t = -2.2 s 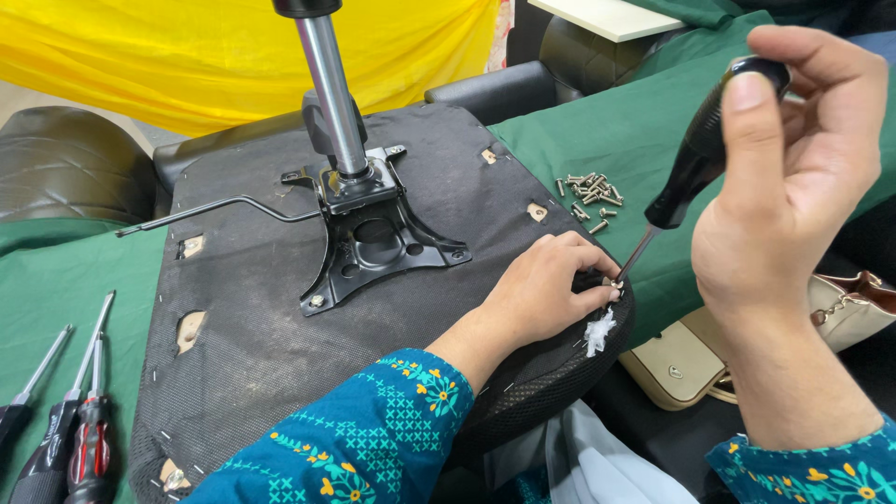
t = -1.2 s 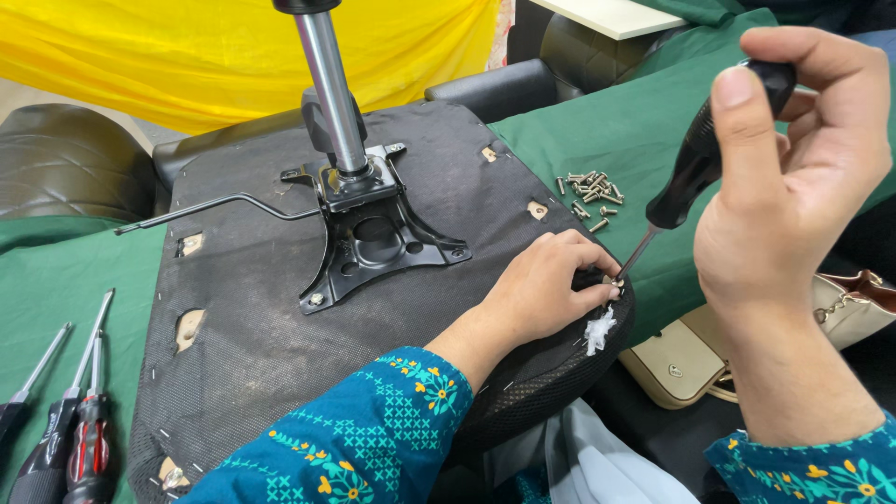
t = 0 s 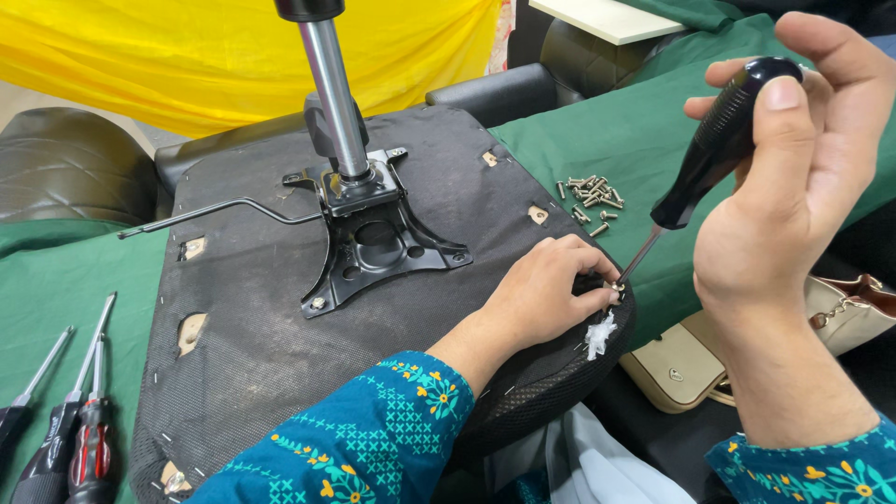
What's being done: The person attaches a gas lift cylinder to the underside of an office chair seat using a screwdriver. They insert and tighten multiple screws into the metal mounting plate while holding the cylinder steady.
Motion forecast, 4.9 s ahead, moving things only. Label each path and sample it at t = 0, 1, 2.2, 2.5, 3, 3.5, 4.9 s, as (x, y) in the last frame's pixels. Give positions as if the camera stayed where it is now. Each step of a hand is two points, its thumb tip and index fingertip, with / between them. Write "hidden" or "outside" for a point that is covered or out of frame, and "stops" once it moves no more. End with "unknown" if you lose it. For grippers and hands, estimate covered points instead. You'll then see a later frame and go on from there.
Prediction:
black-handled screwdriver: (693, 179) (684, 180) (676, 176) (667, 180) (673, 189) (677, 199) (670, 200)
silver screw: (617, 288) (618, 290) (619, 289) (620, 289) (623, 294) (622, 301) (629, 303)
right hand: (764, 93)/(775, 55) (727, 78)/(750, 51) (741, 66)/(738, 36) (668, 86)/(711, 50) (678, 98)/(703, 69) (684, 110)/(706, 76) (702, 79)/(702, 42)

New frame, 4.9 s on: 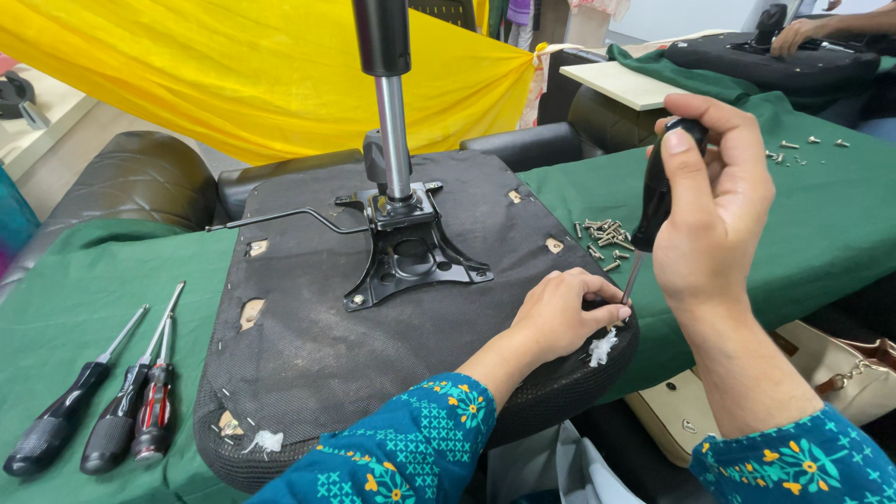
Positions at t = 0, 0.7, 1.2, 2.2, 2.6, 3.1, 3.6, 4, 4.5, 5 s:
black-handled screwdriver: (651, 217) (639, 216) (638, 216) (628, 207) (631, 207) (633, 203) (631, 199) (641, 184) (628, 199) (624, 204)
silver screw: (624, 309) (627, 310) (628, 310) (628, 301) (629, 300) (628, 304) (631, 301) (637, 293) (633, 300) (633, 302)
left hand: (625, 315)/(622, 302) (629, 316)/(623, 304) (629, 315)/(619, 305) (627, 315)/(623, 306) (630, 316)/(628, 305) (633, 321)/(619, 311) (629, 318)/(622, 309) (636, 316)/(620, 306) (633, 329)/(623, 322) (635, 326)/(624, 318)
right hand: (671, 129)/(673, 105) (649, 140)/(656, 109) (629, 144)/(649, 114) (621, 129)/(633, 113) (644, 125)/(637, 116) (647, 120)/(652, 103) (642, 123)/(636, 99) (611, 127)/(638, 98) (602, 133)/(611, 111) (615, 127)/(611, 110)

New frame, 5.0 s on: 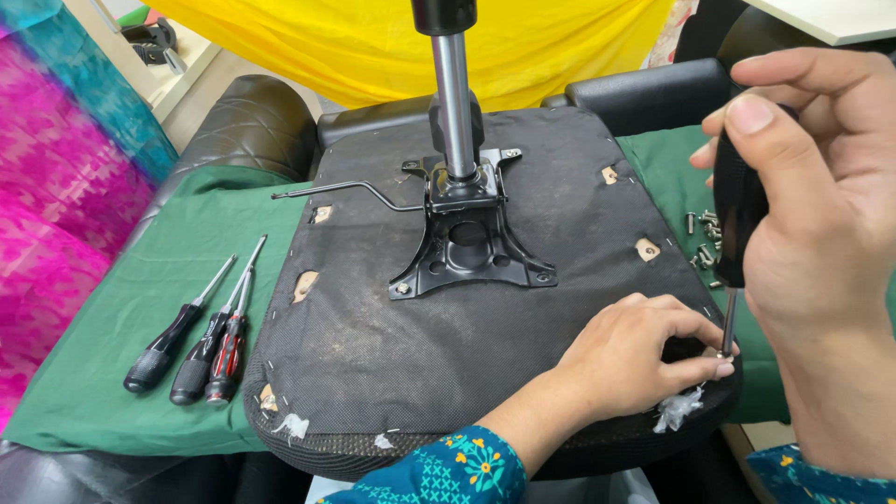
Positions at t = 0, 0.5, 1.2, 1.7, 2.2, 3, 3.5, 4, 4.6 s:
black-handled screwdriver: (735, 235) (715, 249) (760, 247) (745, 249) (751, 246) (760, 239) (759, 242) (762, 244) (794, 203)
silver screw: (725, 358) (717, 365) hidden hidden (728, 361) (727, 361) (727, 360) (724, 362) (707, 347)
left hand: (728, 375)/(716, 358) (712, 361)/(726, 344) (707, 347)/(703, 321) (717, 359)/(703, 353) (720, 363)/(718, 345) (716, 369)/(706, 356) (718, 366)/(736, 346) (710, 369)/(719, 351) (728, 371)/(688, 348)
right hand: (744, 116)/(744, 86) (675, 145)/(711, 106) (759, 136)/(787, 79) (734, 127)/(766, 91) (748, 123)/(776, 90) (774, 123)/(807, 70) (743, 134)/(787, 83) (760, 129)/(800, 83) outside/(872, 62)

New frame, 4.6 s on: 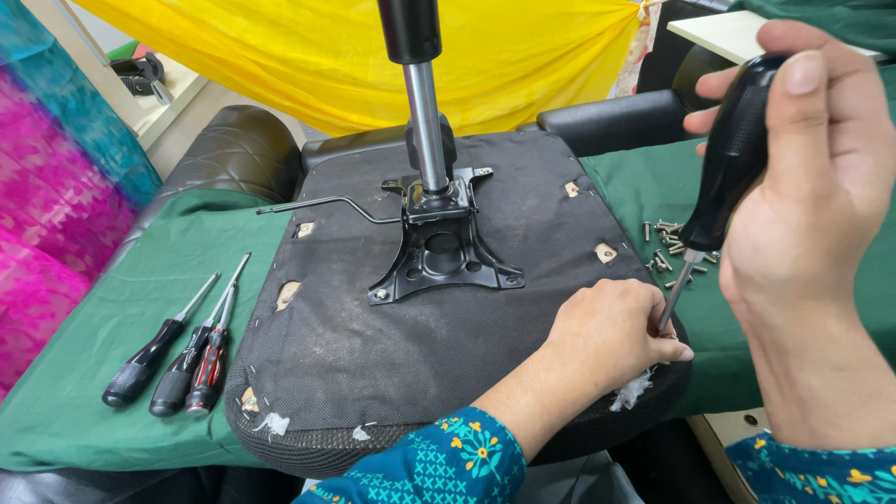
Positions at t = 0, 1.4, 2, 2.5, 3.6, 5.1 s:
black-handled screwdriver: (715, 199) (632, 228) (681, 229) (688, 240) (684, 238) (660, 245)
silver screw: (661, 333) (676, 341) (677, 340) (684, 347) (677, 345) (605, 254)
left hand: (685, 360)/(650, 342) (697, 370)/(671, 337) (695, 355)/(660, 339) (711, 369)/(664, 350) (687, 369)/(686, 347) (609, 261)/(588, 260)
right hand: (803, 102)/(762, 83) (678, 223)/(645, 223) (680, 223)/(649, 218) (675, 227)/(654, 226) (669, 227)/(652, 226) (625, 252)/(632, 242)

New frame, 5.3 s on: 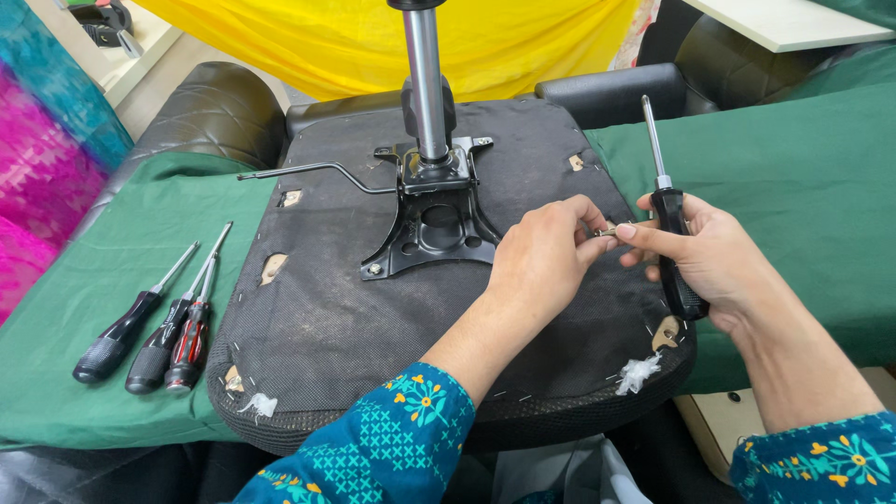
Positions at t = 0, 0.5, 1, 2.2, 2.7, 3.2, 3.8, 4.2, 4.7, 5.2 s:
black-handled screwdriver: (669, 213) (712, 209) (664, 169) (216, 236) (99, 289) (296, 158) (352, 160) (351, 165) (346, 161) (353, 167)
left hand: (614, 245)/(593, 234) (507, 279)/(500, 257) (306, 286)/(303, 258) (228, 355)/(240, 321) (236, 369)/(239, 355) (330, 269)/(330, 257) (372, 251)/(373, 243) (372, 255)/(372, 248) (383, 272)/(383, 250) (379, 273)/(387, 252)
right hand: (625, 228)/(635, 207) (674, 231)/(699, 211) (638, 186)/(656, 169) (200, 218)/(185, 136) (65, 314)/(11, 204) (258, 131)/(251, 43) (321, 131)/(321, 55) (318, 104)/(320, 55) (324, 101)/(331, 53) (325, 99)/(330, 61)

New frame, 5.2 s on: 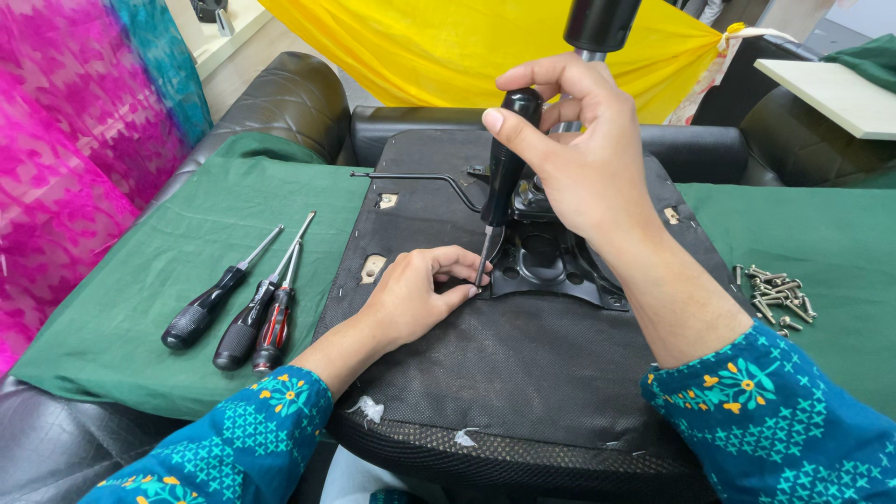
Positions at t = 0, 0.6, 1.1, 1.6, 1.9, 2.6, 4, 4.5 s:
right hand: (495, 120)/(507, 84) (487, 134)/(490, 87) (499, 124)/(500, 90) (498, 126)/(500, 82) (494, 125)/(499, 83) (492, 132)/(499, 77) (465, 127)/(472, 103) (481, 121)/(479, 94)

